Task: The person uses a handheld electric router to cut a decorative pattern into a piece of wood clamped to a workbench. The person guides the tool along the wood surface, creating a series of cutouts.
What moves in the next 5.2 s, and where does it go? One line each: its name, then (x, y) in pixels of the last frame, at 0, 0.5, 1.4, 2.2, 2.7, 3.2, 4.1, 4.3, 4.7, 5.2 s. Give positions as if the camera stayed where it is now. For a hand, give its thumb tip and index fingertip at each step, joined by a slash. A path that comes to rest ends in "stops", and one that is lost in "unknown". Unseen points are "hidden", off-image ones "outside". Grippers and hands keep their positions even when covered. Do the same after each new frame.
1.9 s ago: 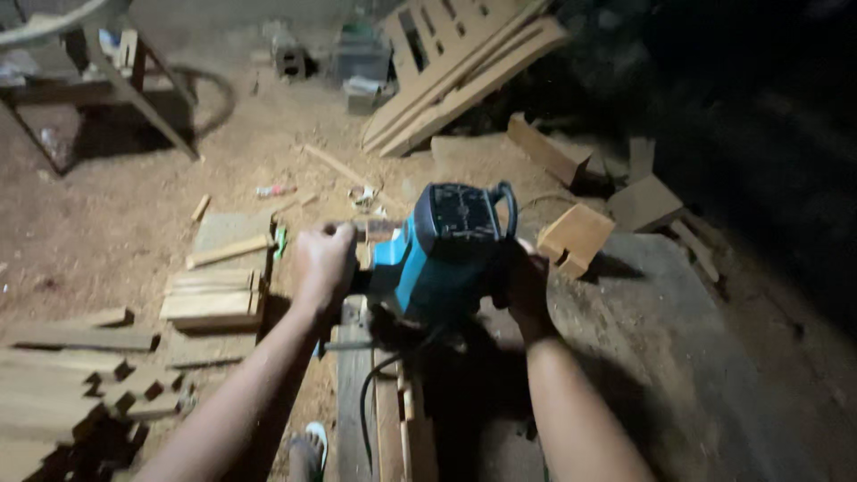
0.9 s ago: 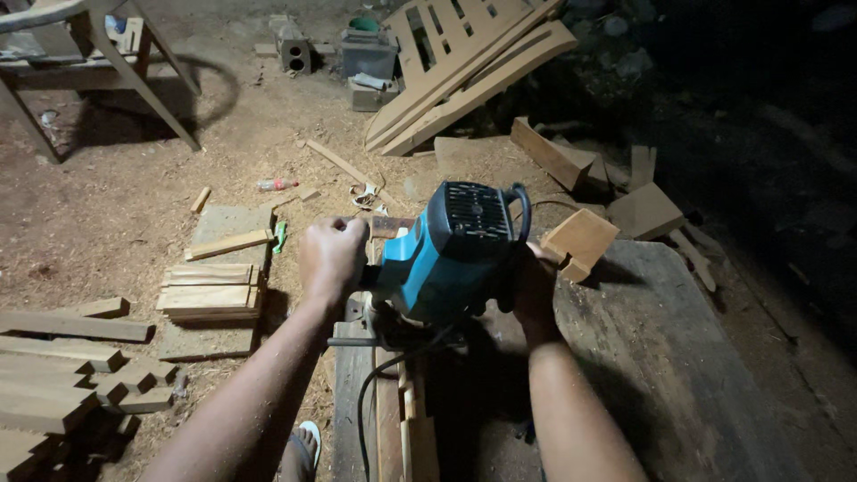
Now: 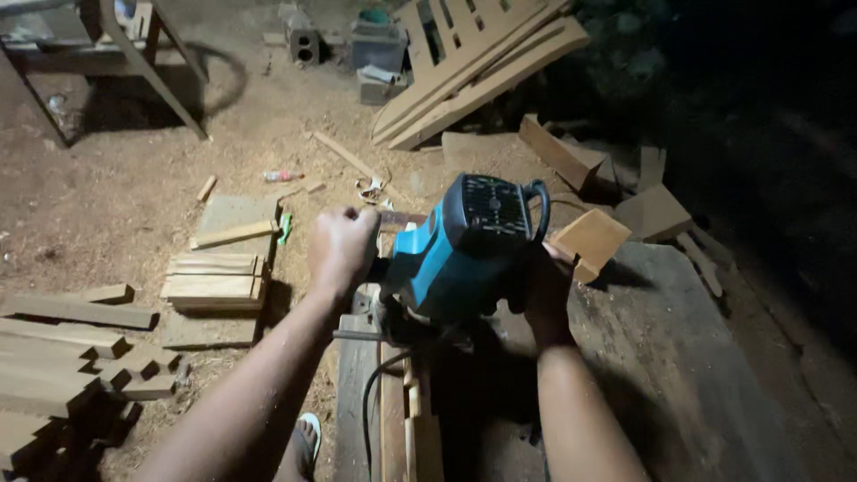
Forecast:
blue and black electric router: (462, 257) (463, 252) (464, 253) (476, 244) (474, 246) (463, 250) (458, 246) (465, 243) stops
left hand: (371, 205)/(363, 221) (372, 208)/(364, 218) (375, 202)/(366, 215) (378, 200)/(371, 210) (379, 201)/(372, 211) (375, 202)/(366, 208) (370, 204)/(364, 214) (384, 207)/(377, 220) (385, 204)/(374, 217) (384, 196)/(374, 204)
right hand: (537, 240)/(531, 259) (533, 244)/(521, 253) (543, 240)/(536, 252) (548, 230)/(539, 245) (522, 247)/(523, 245) (520, 244)/(514, 239) (529, 235)/(518, 239) (539, 235)/(525, 251) (546, 238)/(527, 239) (543, 229)/(522, 244)

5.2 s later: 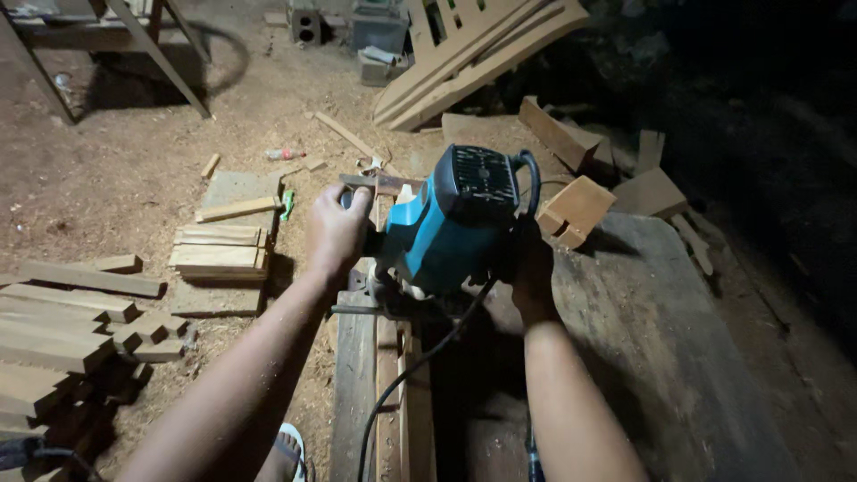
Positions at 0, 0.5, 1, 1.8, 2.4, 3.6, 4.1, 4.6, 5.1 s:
blue and black electric router: (454, 232) (449, 230) (450, 247) (447, 249) (450, 246) (437, 264) (461, 248) (437, 261) (449, 241)
left hand: (367, 187)/(358, 197) (363, 184)/(363, 198) (372, 187)/(369, 209) (362, 203)/(373, 214) (361, 204)/(369, 212) (360, 205)/(368, 211) (366, 210)/(369, 219) (362, 216)/(365, 221) (363, 202)/(370, 210)
right hand: (530, 217)/(508, 233) (533, 211)/(525, 232) (521, 218)/(515, 232) (510, 221)/(504, 232) (507, 222)/(501, 231) (500, 229)/(496, 233) (520, 238)/(512, 244) (500, 241)/(492, 248) (526, 228)/(518, 242)

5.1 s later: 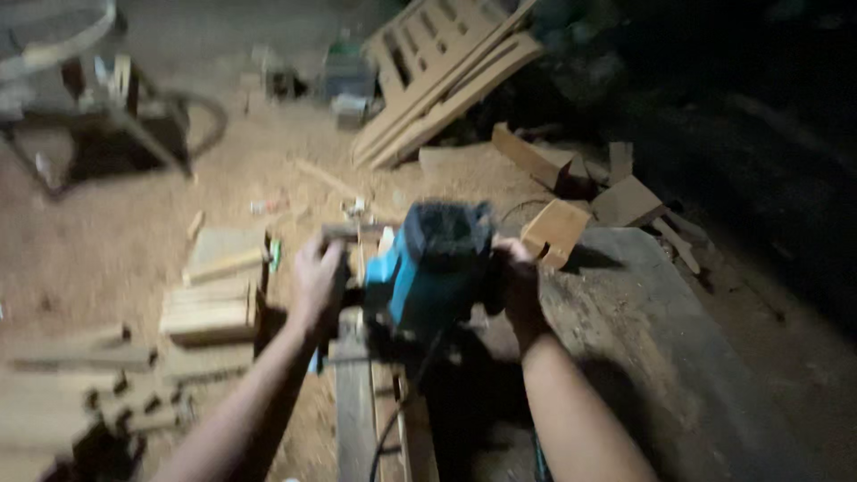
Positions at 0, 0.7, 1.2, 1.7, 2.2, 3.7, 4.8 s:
blue and black electric router: (433, 274) (444, 269) (447, 276) (446, 259) (438, 269) (429, 280) (434, 275)
left hand: (343, 247)/(352, 253) (342, 235)/(341, 241) (344, 242)/(341, 246) (350, 230)/(347, 236) (343, 237)/(337, 244) (335, 255)/(334, 265) (343, 248)/(338, 253)
right hand: (506, 253)/(501, 268) (518, 250)/(505, 262) (509, 262)/(502, 268) (524, 248)/(513, 264) (514, 246)/(503, 261) (479, 281)/(482, 280) (478, 274)/(479, 282)

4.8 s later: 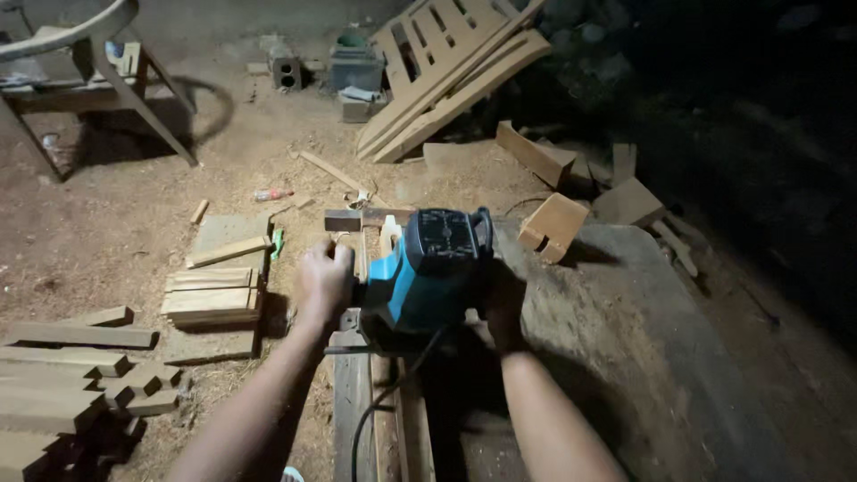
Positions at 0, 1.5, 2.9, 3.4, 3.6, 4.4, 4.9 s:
blue and black electric router: (430, 278) (436, 270) (437, 272) (438, 269) (442, 263) stops
left hand: (342, 252)/(337, 257) (347, 236)/(346, 237) (343, 243)/(338, 254) (339, 244)/(337, 250) stops
right hand: (473, 278)/(474, 286) (505, 262)/(496, 277) (494, 263)/(500, 259) (510, 260)/(502, 273) stops

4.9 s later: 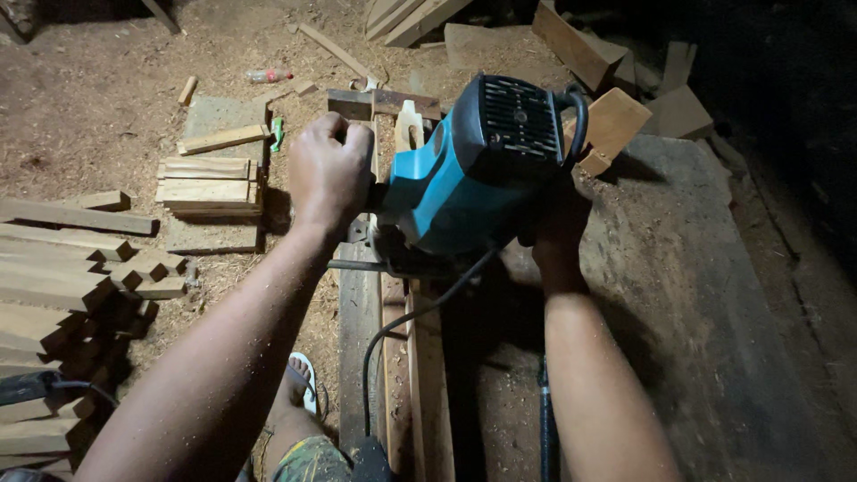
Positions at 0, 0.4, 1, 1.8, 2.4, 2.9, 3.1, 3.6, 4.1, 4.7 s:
blue and black electric router: (477, 175) (474, 182) (500, 171) (504, 160) (497, 157) (493, 148) (473, 158) (465, 166) (466, 181) (470, 189)
left hand: (356, 126)/(345, 133) (357, 131)/(349, 140) (383, 129)/(372, 144) (369, 118)/(366, 130) (362, 117)/(362, 123) (355, 113)/(352, 118) (354, 111)/(348, 117) (346, 119)/(343, 129) (350, 128)/(342, 134) (373, 148)/(355, 130)
right hand: (555, 171)/(535, 189) (548, 186)/(536, 196) (563, 185)/(565, 172) (568, 171)/(558, 153) (572, 155)/(558, 150) (566, 161)/(551, 169) (560, 156)/(544, 169) (548, 159)/(528, 175) (550, 166)/(529, 179) (548, 203)/(540, 188)

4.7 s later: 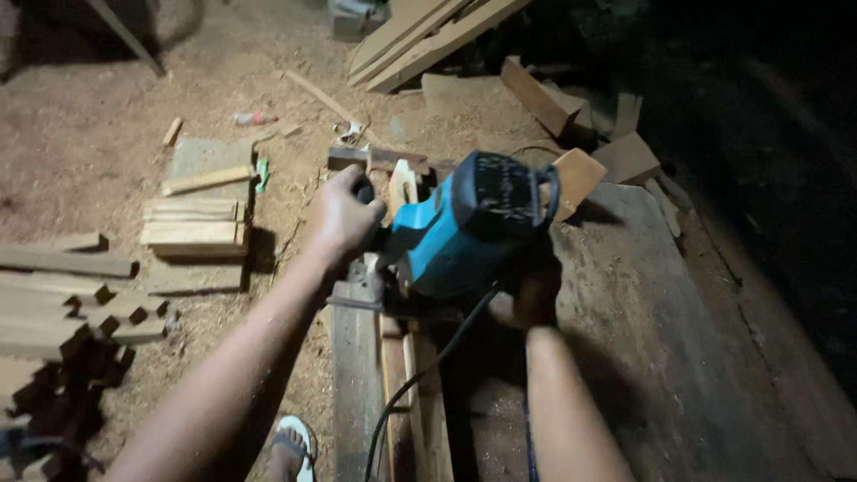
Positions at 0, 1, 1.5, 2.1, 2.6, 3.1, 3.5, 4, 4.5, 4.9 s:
blue and black electric router: (465, 232) (470, 225) (465, 225) (456, 241) (444, 243) (447, 247) (442, 233) (437, 260) (444, 235) (434, 256)
left hand: (382, 197)/(365, 180) (376, 209)/(364, 205) (373, 204)/(356, 200) (368, 193)/(360, 217) (355, 195)/(362, 218) (354, 210)/(365, 225) (346, 211)/(353, 232) (335, 203)/(339, 216) (345, 210)/(351, 232) (345, 215)/(341, 223)
right hand: (533, 243)/(525, 230) (547, 223)/(527, 216) (544, 219)/(523, 227) (517, 232)/(509, 233) (502, 224)/(500, 229) (504, 215)/(502, 227) (500, 219)/(498, 235) (514, 209)/(506, 215) (496, 228)/(494, 241) (494, 237)/(489, 233)

